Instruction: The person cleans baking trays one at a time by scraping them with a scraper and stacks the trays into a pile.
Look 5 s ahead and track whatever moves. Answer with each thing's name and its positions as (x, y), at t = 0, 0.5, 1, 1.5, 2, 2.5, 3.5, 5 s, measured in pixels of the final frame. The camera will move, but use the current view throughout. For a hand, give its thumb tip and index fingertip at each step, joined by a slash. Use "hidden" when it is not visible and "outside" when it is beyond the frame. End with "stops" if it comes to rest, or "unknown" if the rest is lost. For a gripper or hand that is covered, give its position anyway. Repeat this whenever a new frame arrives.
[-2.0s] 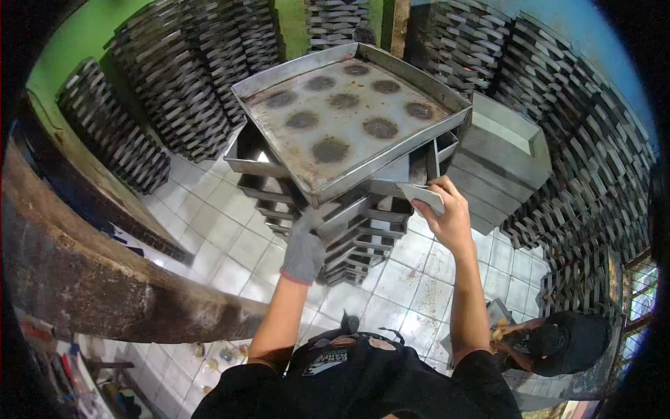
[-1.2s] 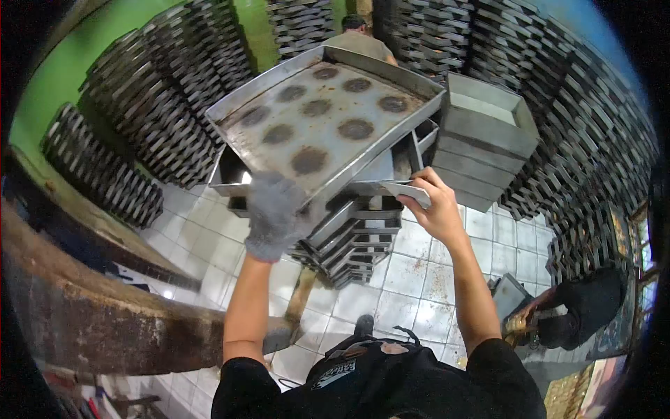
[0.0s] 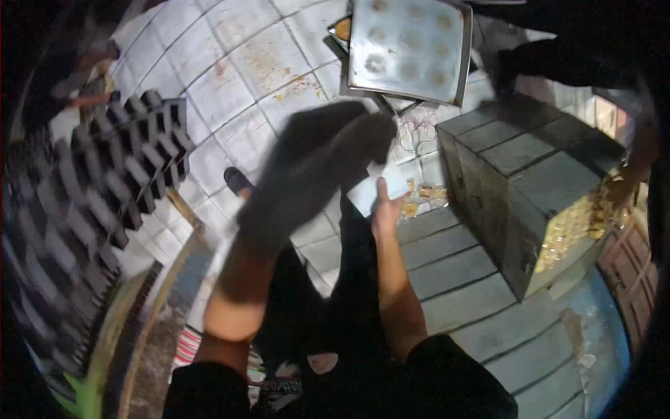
flat pale scraper: (377, 191) (415, 178) (257, 143) hidden hidden hidden hidden hidden
metal baking tray with golden spots: (408, 47) (404, 66) (209, 88) (33, 258) hidden hidden hidden hidden
left hand: (363, 125)/(370, 125) (415, 87)/(417, 88) (189, 173)/(192, 161) (81, 340)/(70, 323) (100, 395)/(79, 374) unknown
right hand: (382, 180)/(388, 178) (421, 173)/(420, 172) (264, 168)/(263, 148) unknown

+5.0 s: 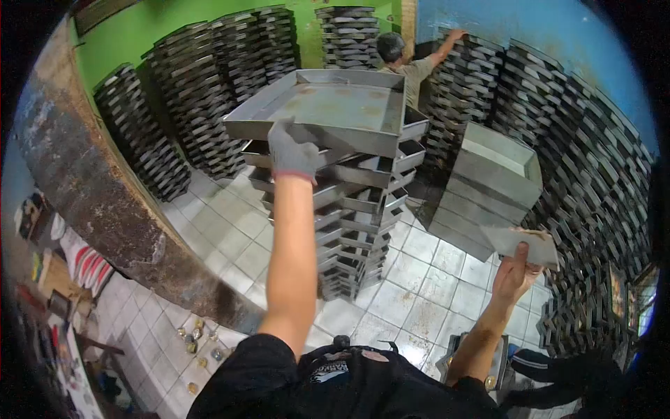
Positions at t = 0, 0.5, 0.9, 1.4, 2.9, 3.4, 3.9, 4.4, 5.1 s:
flat pale scraper: (520, 245) (430, 239) (419, 290) (409, 324) hidden (422, 384) (391, 345) (397, 339) (370, 357)
metal baking tray with light brown spots: (481, 359) (481, 359) (481, 359) (481, 359) (471, 363) (471, 359) (401, 326) (385, 322) (382, 327)
left hand: (290, 118)/(296, 114) (241, 230)/(248, 237) (288, 332)/(287, 336) (313, 301)/(307, 298) (465, 359)/(457, 359) (462, 356)/(461, 356) (384, 344)/(376, 334) (374, 337)/(365, 332) (365, 342)/(355, 340)
right hand: (522, 247)/(535, 231) (431, 236)/(437, 230) (416, 367)/(425, 369) (406, 326)/(410, 323) (427, 382)/(425, 382) (425, 382)/(418, 383) (394, 349)/(394, 345) (394, 343)/(396, 337) (374, 362)/(374, 358)

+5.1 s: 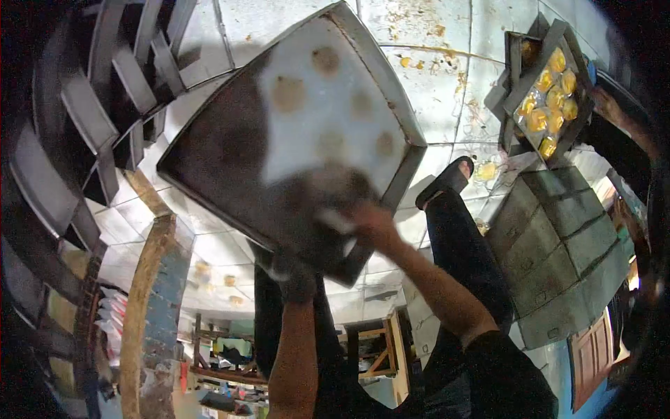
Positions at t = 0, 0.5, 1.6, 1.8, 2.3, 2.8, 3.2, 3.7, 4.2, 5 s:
flat pale scraper: (335, 220) (323, 233) hidden hidden hidden hidden hidden hidden hidden (513, 268)
metal baking tray with light brown spots: (298, 141) (327, 167) hidden hidden hidden hidden hidden hidden hidden hidden
left hand: (289, 244)/(265, 220) (302, 248)/(283, 228) unknown
right hand: (353, 229)/(343, 212) (336, 252)/(331, 237) unknown

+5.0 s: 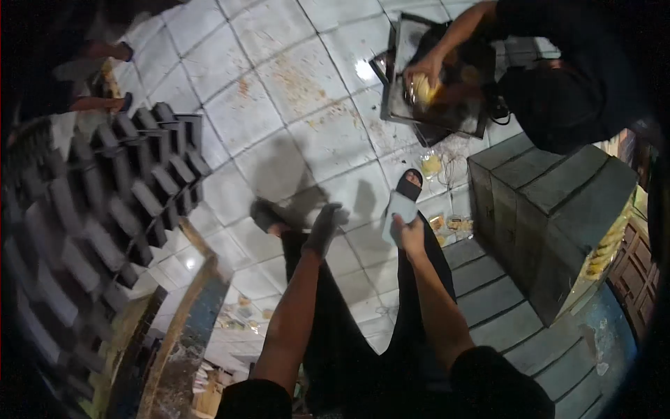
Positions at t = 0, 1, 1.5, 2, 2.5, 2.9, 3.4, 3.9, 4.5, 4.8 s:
flat pale scraper: (399, 218) (464, 187) (350, 211) (270, 199) (298, 172) (317, 170) (280, 246) (276, 226) (271, 205) (263, 239)
metal baking tray with dark spots: (438, 79) (432, 98) (286, 163) (226, 194) (245, 188) (246, 188) (237, 190) (222, 190) (222, 194) (175, 235)
left hand: (341, 211)/(342, 208) (446, 119)/(442, 117) (293, 216)/(278, 204) (257, 231)/(243, 228) (265, 244)/(254, 243) (262, 237)/(252, 237) (254, 233)/(244, 233) (249, 233)/(238, 230) (250, 233)/(242, 230) (218, 266)/(203, 261)
right hand: (396, 216)/(397, 213) (473, 182)/(468, 178) (347, 218)/(347, 211) (276, 203)/(272, 195) (300, 177)/(298, 167) (320, 178)/(318, 168) (290, 243)/(280, 238) (248, 194)/(243, 186) (277, 208)/(272, 202) (271, 245)/(266, 237)

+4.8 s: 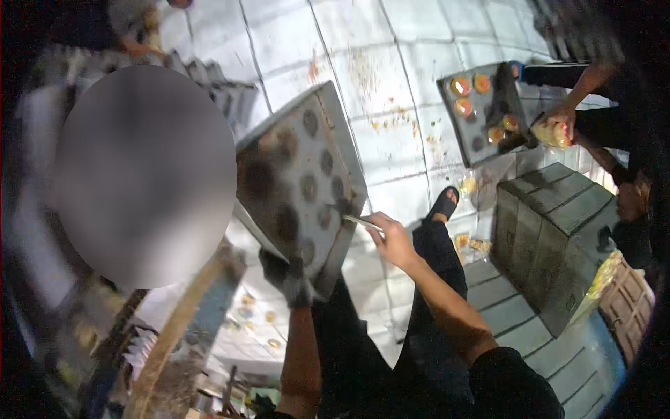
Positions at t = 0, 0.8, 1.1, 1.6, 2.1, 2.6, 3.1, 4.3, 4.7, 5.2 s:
flat pale scraper: (362, 222) hidden hidden hidden hidden hidden hidden (443, 284) (494, 220) (497, 218)
metal baking tray with dark spots: (486, 113) (486, 113) (486, 113) (486, 113) (486, 113) (486, 113) (486, 113) (486, 113) (486, 113) (474, 122)

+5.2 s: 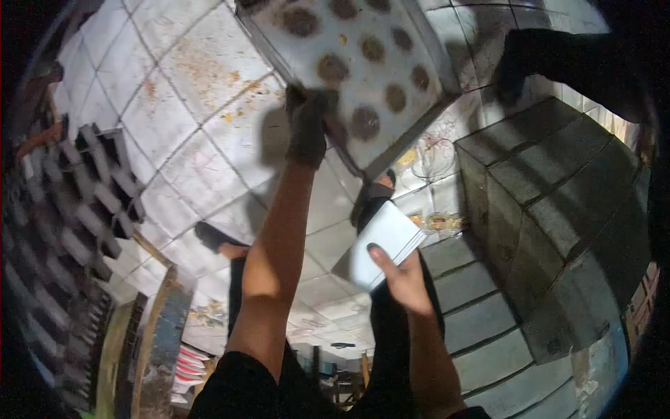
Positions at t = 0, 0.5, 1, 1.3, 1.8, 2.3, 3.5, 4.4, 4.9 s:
flat pale scraper: (379, 246) outside hidden hidden hidden hidden hidden hidden hidden
left hand: (321, 93)/(316, 82) outside/(97, 412) unknown
right hand: (371, 251)/(374, 238) outside unknown

